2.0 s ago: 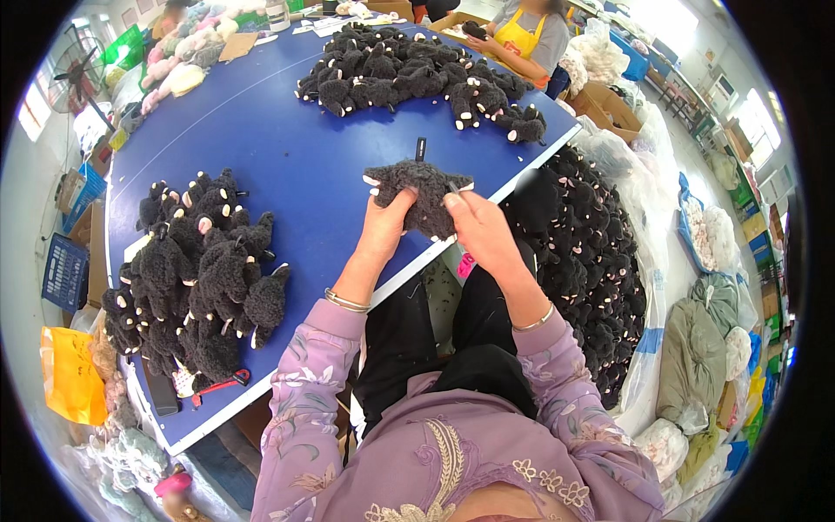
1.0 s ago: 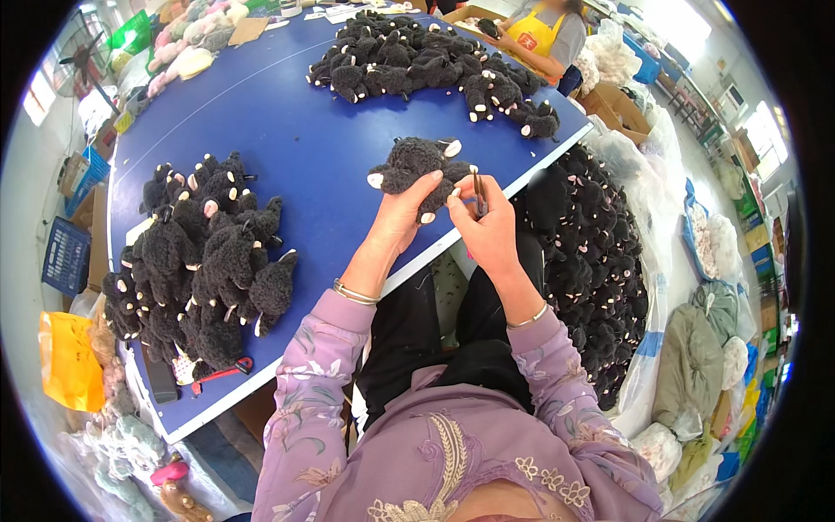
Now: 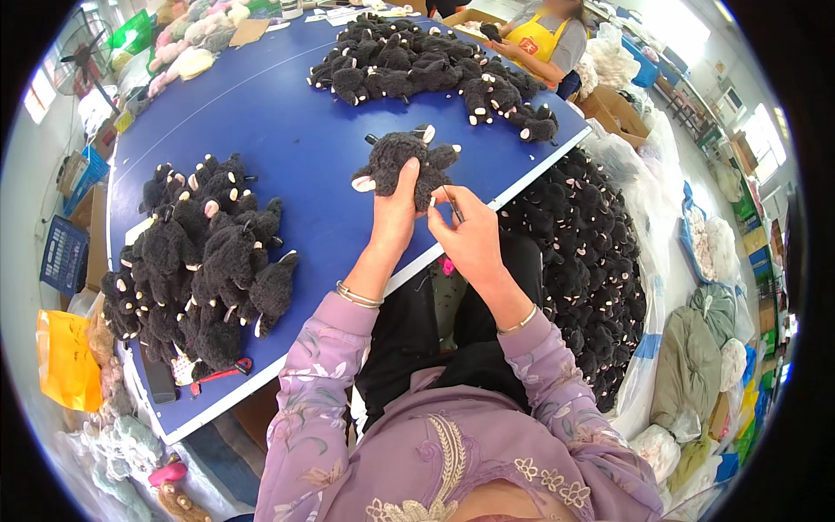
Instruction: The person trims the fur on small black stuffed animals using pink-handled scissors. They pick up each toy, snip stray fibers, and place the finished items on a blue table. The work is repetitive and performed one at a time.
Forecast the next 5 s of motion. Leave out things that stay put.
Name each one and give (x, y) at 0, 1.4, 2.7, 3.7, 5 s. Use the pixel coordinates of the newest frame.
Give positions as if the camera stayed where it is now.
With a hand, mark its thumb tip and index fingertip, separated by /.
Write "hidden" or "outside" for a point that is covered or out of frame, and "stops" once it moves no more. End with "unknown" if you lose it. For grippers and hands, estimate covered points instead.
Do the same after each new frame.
small scissors with pink cord: (455, 209) (501, 177) hidden (529, 171) (521, 175)
black plush lamb: (407, 163) (436, 180) hidden hidden hidden
black plush lamb: (536, 124) (536, 124) (534, 122) (478, 200) (444, 188)
left hand: (412, 160)/(418, 153) (430, 175)/(436, 172) (426, 182)/(436, 190) (450, 205)/(457, 185) (415, 160)/(429, 171)
right hand: (434, 211)/(440, 194) (474, 180)/(475, 181) (519, 138)/(527, 138) (504, 176)/(500, 174) (503, 166)/(499, 186)

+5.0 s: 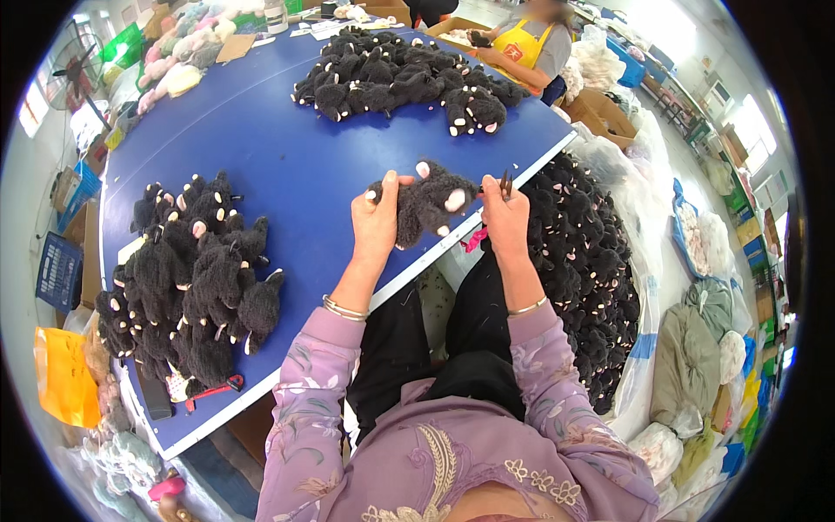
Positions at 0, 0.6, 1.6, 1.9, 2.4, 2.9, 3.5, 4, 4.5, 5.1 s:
small scissors with pink cord: (505, 187) (506, 166) (501, 178) (494, 239) (495, 251) (499, 257) (487, 266) (489, 267) (491, 179) (448, 130)
black plush lamb: (428, 202) (458, 210) (457, 199) (455, 202) (459, 208) (461, 209) (462, 216) (461, 214) (217, 184) (209, 198)
left hand: (398, 176)/(413, 186) (434, 206)/(434, 202) (447, 221)/(451, 223) (440, 214)/(448, 214) (439, 224)/(448, 221) (438, 219)/(447, 216) (439, 224)/(450, 220) (439, 220)/(450, 217) (355, 176)/(365, 177) (379, 146)/(377, 144)
right hand: (487, 179)/(483, 198) (500, 162)/(484, 170) (476, 183)/(470, 180) (469, 202)/(466, 202) (482, 204)/(473, 207) (481, 215)/(472, 214) (489, 218)/(474, 215) (495, 216)/(477, 217) (482, 173)/(466, 184) (441, 124)/(438, 132)

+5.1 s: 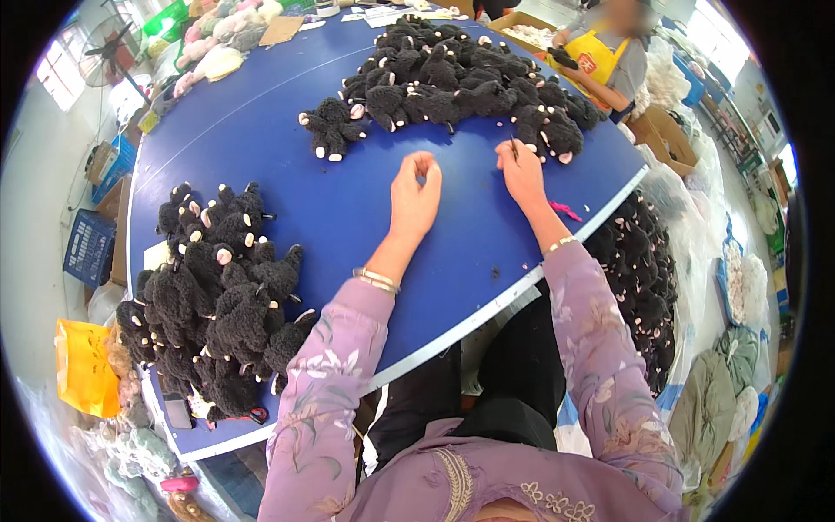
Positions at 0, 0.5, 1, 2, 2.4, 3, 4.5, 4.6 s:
small scissors with pink cord: (514, 151) (519, 154) (513, 154) (535, 175) (521, 207) hidden (582, 224) (583, 225)
black plush lamb: (333, 128) (321, 123) (209, 183) (202, 183) stops
black plush lamb: hidden hidden hidden (499, 184) (495, 189) (504, 189) (525, 237) (527, 236)
black plush lamb: hidden hidden hidden (492, 142) (466, 157) stops
left hand: (435, 167)/(432, 162) (324, 135)/(311, 118) (215, 178)/(203, 173) (481, 123)/(477, 126) (451, 206)/(445, 192) (451, 207)/(444, 193) (483, 236)/(508, 240) (489, 244)/(511, 246)
right hand: (507, 144)/(502, 151) (505, 149)/(500, 156) (501, 149)/(494, 157) (523, 163)/(533, 161) (507, 209)/(519, 193) (515, 200)/(517, 190) (558, 227)/(560, 234) (559, 226)/(562, 235)

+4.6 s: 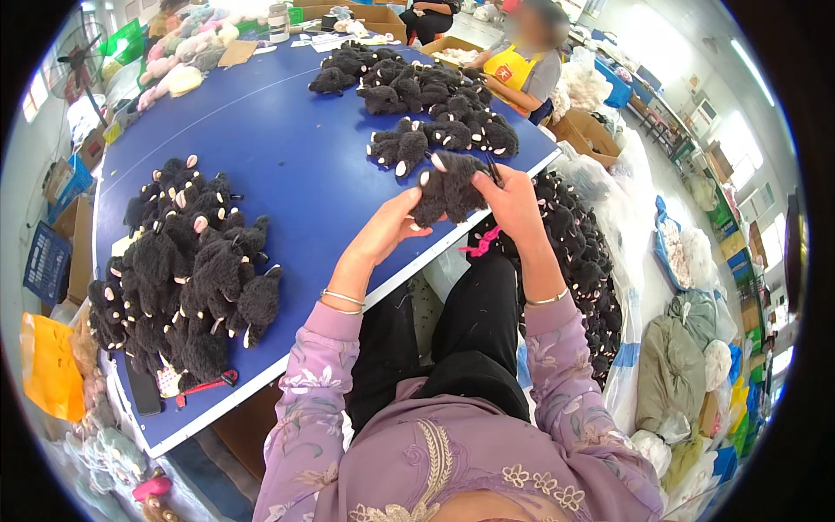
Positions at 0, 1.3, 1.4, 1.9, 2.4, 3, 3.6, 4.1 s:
small scissors with pink cord: (493, 174) (494, 178) (496, 175) (494, 177) (493, 173) (489, 185) (490, 183) (493, 194)
black plush lamb: (450, 188) (450, 213) (452, 214) (446, 208) (447, 208) (454, 223) (450, 217) (446, 220)
left hand: (421, 194)/(440, 201) (438, 206)/(436, 192) (433, 206)/(430, 196) (412, 195)/(413, 191) (441, 227)/(445, 203) (447, 245)/(447, 241) (443, 236)/(444, 241) (427, 233)/(433, 236)
right hand: (473, 175)/(479, 186) (467, 194)/(460, 186) (472, 190)/(461, 185) (474, 183)/(461, 180) (476, 174)/(457, 177) (470, 197)/(453, 196) (475, 191)/(456, 191) (477, 197)/(457, 204)

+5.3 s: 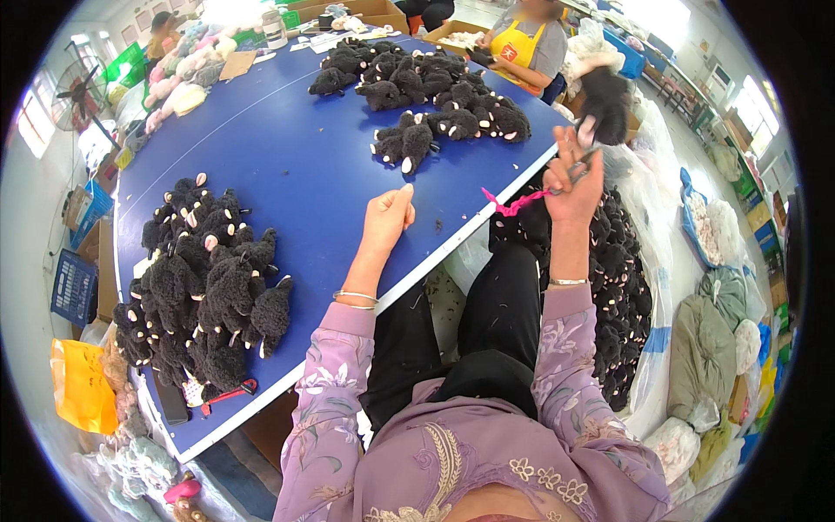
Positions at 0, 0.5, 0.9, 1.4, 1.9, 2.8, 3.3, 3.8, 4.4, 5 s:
small scissors with pink cord: (577, 171) (529, 161) (492, 155) (500, 154) (492, 178) (446, 205) (426, 210) (425, 203) (457, 213) (433, 239)
black plush lamb: (404, 142) (403, 136) (432, 169) (432, 184) (431, 187) (387, 183) (373, 186) (377, 183) (364, 183) (393, 189)
left hand: (411, 187)/(406, 217) (407, 184)/(408, 207) (414, 179)/(413, 176) (443, 211)/(443, 212) (450, 213)/(447, 217) (401, 177)/(409, 175) (385, 179)/(388, 178) (394, 179)/(394, 178) (371, 174)/(370, 170) (406, 181)/(407, 175)
right hand: (577, 146)/(565, 143) (414, 158)/(428, 161) (467, 158)/(465, 157) (478, 152)/(475, 162) (466, 176)/(465, 177) (422, 208)/(433, 204) (410, 217)/(422, 207) (407, 202)/(420, 206) (431, 219)/(439, 222) (408, 238)/(417, 231)

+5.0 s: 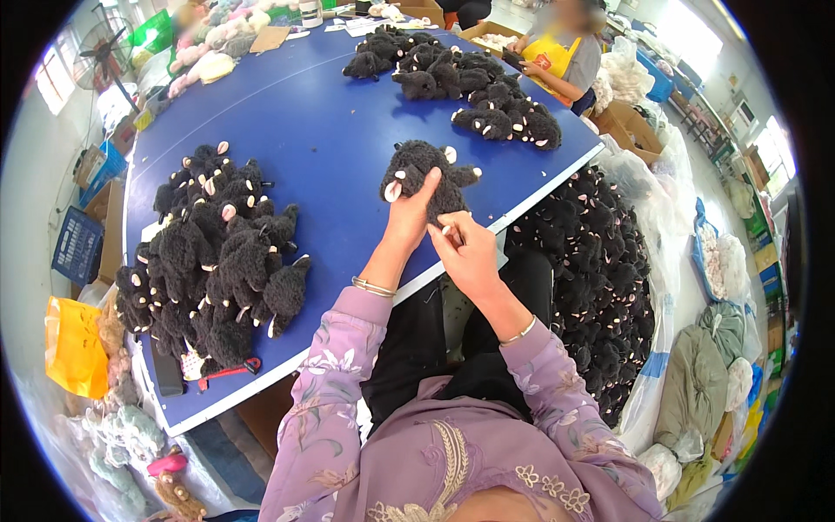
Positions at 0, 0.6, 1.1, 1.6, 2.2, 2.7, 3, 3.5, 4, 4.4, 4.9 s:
small scissors with pink cord: (458, 235) (513, 187) (525, 188) (563, 189) (511, 197) (470, 205) (511, 205) (533, 188) (557, 168) (526, 172) (532, 178)
black plush lamb: (427, 179) (474, 211) (489, 205) (516, 191) hidden hidden hidden hidden hidden hidden hidden
black plush lamb: (483, 123) (483, 123) (483, 123) (483, 123) (482, 121) (447, 169) (454, 189) (460, 194) (471, 190) (486, 199) (489, 204)
left hand: (436, 173)/(437, 167) (477, 215)/(472, 201) (465, 199)/(465, 196) (456, 191)/(459, 188) (453, 194)/(458, 197) (434, 189)/(426, 167) (444, 204)/(436, 180) (455, 222)/(443, 183) (462, 210)/(464, 216) (475, 225)/(478, 224) (474, 238)/(481, 233)
right hand: (433, 230)/(442, 225) (488, 194)/(485, 190) (499, 190)/(498, 189) (551, 183)/(545, 181) (488, 143)/(502, 126) (471, 205)/(461, 194) (500, 202)/(492, 194) (474, 187)/(480, 196) (551, 146)/(540, 160) (500, 183)/(494, 182) (510, 183)/(500, 187)

